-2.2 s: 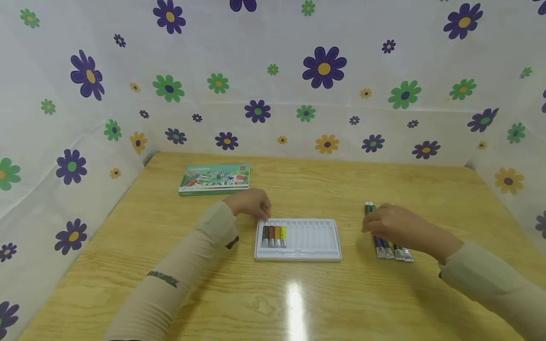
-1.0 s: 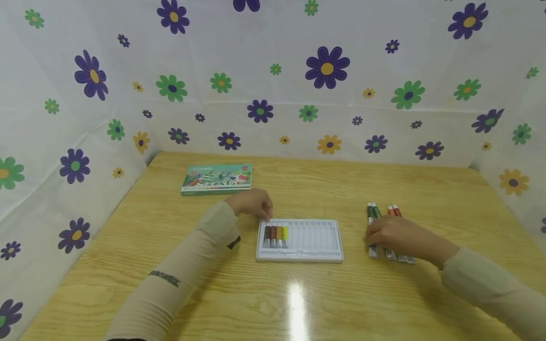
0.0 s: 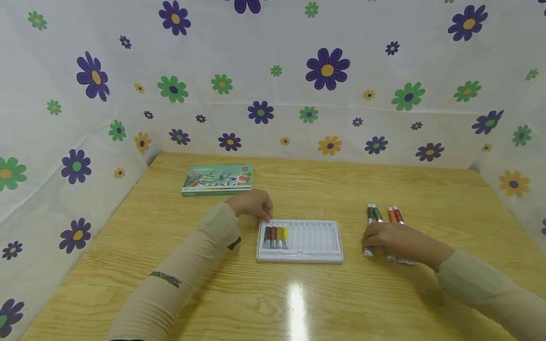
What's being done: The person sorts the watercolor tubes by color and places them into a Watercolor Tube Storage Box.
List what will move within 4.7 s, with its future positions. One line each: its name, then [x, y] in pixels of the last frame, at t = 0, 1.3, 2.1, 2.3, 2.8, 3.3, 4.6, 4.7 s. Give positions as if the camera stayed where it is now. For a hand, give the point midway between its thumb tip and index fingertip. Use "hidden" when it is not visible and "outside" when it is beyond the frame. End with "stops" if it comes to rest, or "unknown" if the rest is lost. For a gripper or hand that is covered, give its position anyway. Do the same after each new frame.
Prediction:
blue paint tube: [369, 250] [292, 240] stops
right hand: [355, 243] [283, 233] [280, 227] [280, 229] [282, 229] [286, 226] [369, 243] [367, 244]

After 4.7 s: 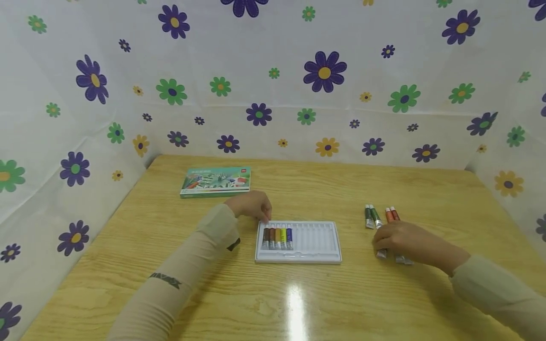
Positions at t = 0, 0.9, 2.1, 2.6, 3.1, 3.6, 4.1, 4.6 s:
dark navy paint tube: [382, 251] [378, 251] [302, 241] [299, 243] [297, 245] [294, 241] stops
right hand: [365, 244] [364, 243] [294, 232] [287, 235] [284, 236] [284, 228] stops

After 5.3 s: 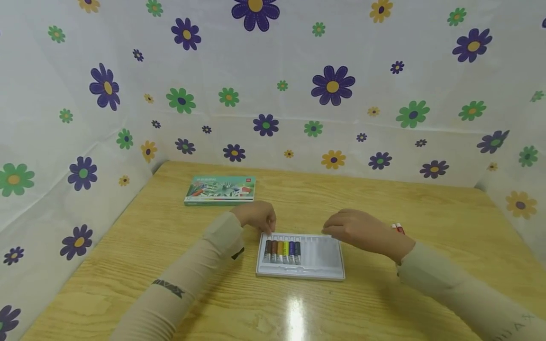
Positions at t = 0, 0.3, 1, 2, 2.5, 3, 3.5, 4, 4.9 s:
black paint tube: hidden [404, 268] [405, 269] [391, 270] [371, 259] [314, 251] [306, 254] [309, 253] [303, 253]
right hand: [317, 230] [348, 232] [384, 255] [376, 260] [358, 250] [305, 241] [295, 244] stops

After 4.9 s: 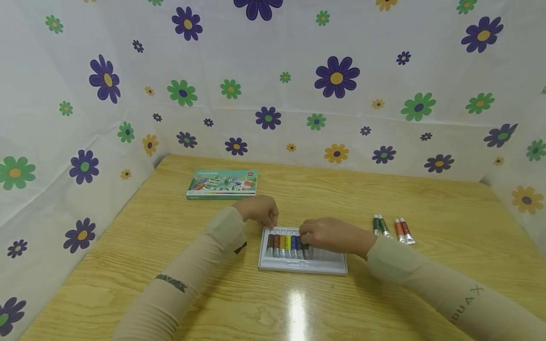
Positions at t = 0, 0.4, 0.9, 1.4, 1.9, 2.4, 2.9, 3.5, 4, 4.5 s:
white paint tube: [417, 271] [417, 271] [417, 271] [417, 271] [417, 271] [417, 271] [417, 266] [409, 267] [360, 249] [320, 247]
right hand: [294, 238] [296, 236] [296, 236] [296, 236] [300, 234] [364, 233] [397, 252] [390, 259] [349, 238] [310, 235]

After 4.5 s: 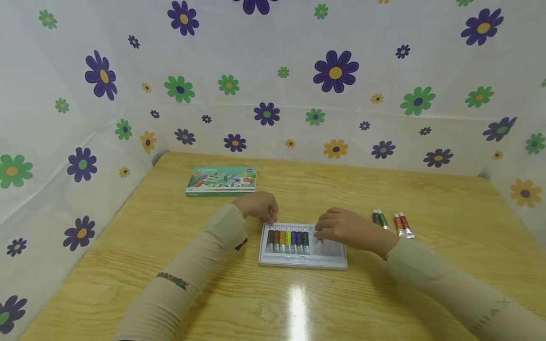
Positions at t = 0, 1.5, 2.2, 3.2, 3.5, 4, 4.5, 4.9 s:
right hand: [309, 231] [302, 230] [301, 231] [362, 218] [362, 221] [355, 222] stops

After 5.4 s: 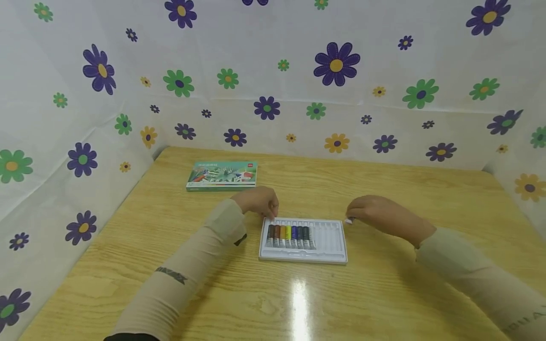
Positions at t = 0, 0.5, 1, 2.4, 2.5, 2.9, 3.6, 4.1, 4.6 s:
dark green paint tube: [350, 220] [323, 238] [322, 243] [317, 239] stops
left hand: [265, 216] [264, 217] [263, 218] [263, 218] [263, 218] [267, 216] [277, 229] [261, 219] [263, 217]
right hand: [340, 215] [312, 232] [309, 237] [306, 229] [306, 229] [311, 227] [357, 220] [371, 213] [371, 214]

